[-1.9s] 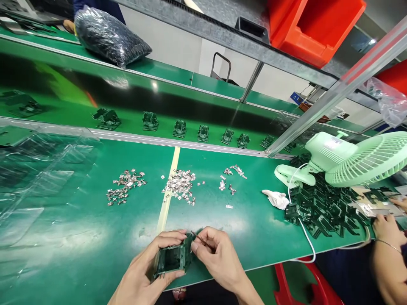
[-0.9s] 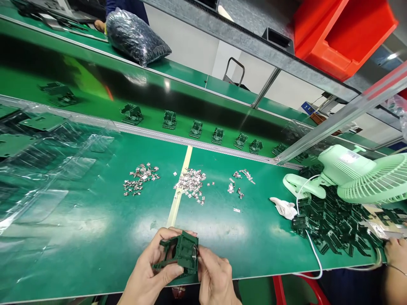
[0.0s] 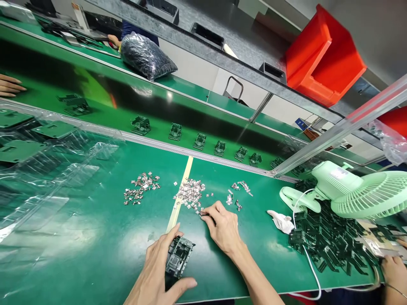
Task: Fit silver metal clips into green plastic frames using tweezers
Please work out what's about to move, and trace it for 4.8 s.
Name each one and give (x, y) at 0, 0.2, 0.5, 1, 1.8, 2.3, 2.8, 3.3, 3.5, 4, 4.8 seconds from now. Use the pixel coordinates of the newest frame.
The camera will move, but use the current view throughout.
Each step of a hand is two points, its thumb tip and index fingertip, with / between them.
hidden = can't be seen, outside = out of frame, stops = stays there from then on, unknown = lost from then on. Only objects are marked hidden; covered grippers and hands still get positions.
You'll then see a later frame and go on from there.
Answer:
green plastic frame: (179, 256) (179, 256) (179, 256) (195, 253) (195, 269) (196, 270) (198, 249) (198, 249) (198, 249) (198, 249) (199, 258)
thin black tweezers: hidden hidden (213, 232) (210, 269) (216, 256) (214, 254) (219, 246) (201, 272) (197, 277) (202, 284) (218, 252)
small square silver clip: hidden hidden hidden hidden hidden hidden hidden (174, 252) (182, 282) (188, 287) hidden
left hand: (187, 264)/(177, 228) (185, 265)/(180, 230) (194, 268)/(186, 230) (189, 279)/(195, 288) (199, 279)/(202, 241) (195, 278)/(203, 245) (142, 207)/(144, 203) (173, 235)/(168, 251) (185, 264)/(178, 282) (191, 272)/(183, 292) (195, 252)/(206, 230)
right hand: (206, 214)/(203, 214) (207, 213)/(204, 217) (209, 231)/(211, 244) (200, 275)/(205, 289) (211, 256)/(209, 262) (213, 255)/(208, 258) (212, 245)/(211, 245) (196, 265)/(192, 266) (190, 270)/(183, 271) (191, 284)/(188, 287) (212, 250)/(211, 258)

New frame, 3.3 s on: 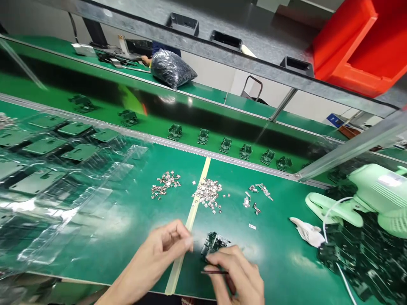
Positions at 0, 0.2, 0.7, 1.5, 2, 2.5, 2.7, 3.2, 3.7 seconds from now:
green plastic frame: (215, 247) (215, 247) (215, 247) (215, 258) (216, 261) (218, 266) (220, 268) (221, 291) (219, 301)
thin black tweezers: (216, 272) (212, 276) (217, 285) (234, 255) (231, 255) (234, 259) (233, 263) outside (221, 304)
small square silver clip: (191, 248) (199, 278) (204, 284) hidden hidden hidden hidden hidden hidden
left hand: (191, 231)/(186, 246) (202, 261)/(195, 277) (207, 270)/(199, 288) (211, 252)/(222, 231) (214, 253)/(221, 234) (215, 257)/(226, 236) (216, 262)/(231, 236) (205, 286)/(217, 290) (208, 291)/(218, 302)
right hand: (212, 264)/(208, 264) (206, 268)/(199, 267) (207, 282)/(204, 284) (228, 252)/(227, 260) (226, 252)/(224, 260) (226, 255)/(225, 263) (227, 258)/(228, 268) outside outside

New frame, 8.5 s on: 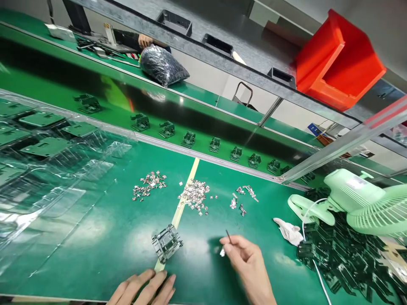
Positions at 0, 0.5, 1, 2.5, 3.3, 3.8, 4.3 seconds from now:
green plastic frame: (167, 243) (167, 243) (169, 266) (172, 273) (173, 265) (178, 256) (184, 254)
thin black tweezers: (229, 238) (197, 285) (204, 260) (196, 266) hidden hidden (198, 269)
silver metal clip: (223, 252) (185, 302) (194, 264) (187, 272) hidden hidden hidden
right hand: (224, 242)/(219, 243) (186, 288)/(190, 298) (197, 257)/(200, 273) (200, 278)/(188, 283) (211, 248)/(201, 251) (211, 212)/(208, 218) (185, 284)/(187, 286)

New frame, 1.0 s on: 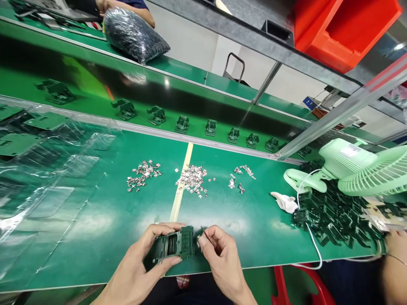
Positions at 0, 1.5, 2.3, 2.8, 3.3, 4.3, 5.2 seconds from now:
green plastic frame: (175, 246) (178, 252) (179, 244) (182, 236) (187, 235) (193, 248) (203, 232)
thin black tweezers: (207, 237) (201, 243) hidden hidden (201, 246) (211, 236) (224, 227)
silver metal clip: (198, 241) (192, 249) hidden hidden hidden hidden hidden
left hand: (175, 252)/(172, 234) (175, 256)/(170, 241) (183, 246)/(176, 237) (191, 253)/(179, 214) (180, 258)/(186, 270) (195, 256)/(196, 224) (138, 188)/(140, 193)
right hand: (200, 235)/(205, 248) (205, 252)/(194, 257) (213, 226)/(204, 229) (211, 194)/(208, 200) (190, 260)/(193, 261) (206, 239)/(203, 244) (216, 228)/(217, 224)

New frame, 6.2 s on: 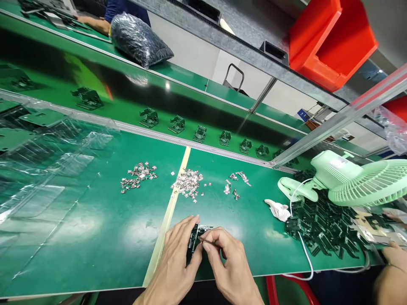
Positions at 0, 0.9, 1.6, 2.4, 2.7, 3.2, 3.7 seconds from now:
green plastic frame: (198, 239) (198, 250) (202, 251) (198, 283) (198, 285) (197, 284) (195, 288)
thin black tweezers: (211, 243) (212, 240) (219, 242) (204, 282) (201, 283) (203, 283) hidden
left hand: (194, 243)/(197, 219) (196, 241)/(204, 222) (198, 246)/(213, 221) (185, 275)/(201, 278) (192, 274)/(201, 279) (191, 278)/(197, 280) (191, 279)/(198, 279)
right hand: (208, 244)/(205, 250) (209, 238)/(207, 246) (209, 239)/(212, 250) (207, 287)/(193, 295) (204, 287)/(191, 299) (206, 289)/(193, 289) (205, 294)/(191, 292)

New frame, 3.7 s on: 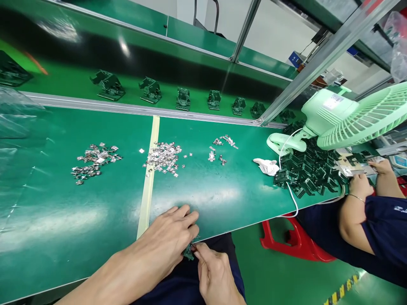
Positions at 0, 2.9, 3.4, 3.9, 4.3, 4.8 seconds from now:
green plastic frame: hidden hidden (172, 215) (172, 215) (169, 225) (166, 228)
thin black tweezers: hidden hidden (213, 163) (215, 178) (198, 210) (198, 211)
silver metal clip: hidden hidden hidden (209, 184) (186, 212) (186, 215)
right hand: (200, 251)/(187, 253) (226, 167)/(222, 167) (219, 165)/(216, 169) (210, 179)/(211, 191) (188, 209)/(194, 219) (188, 210)/(193, 219)

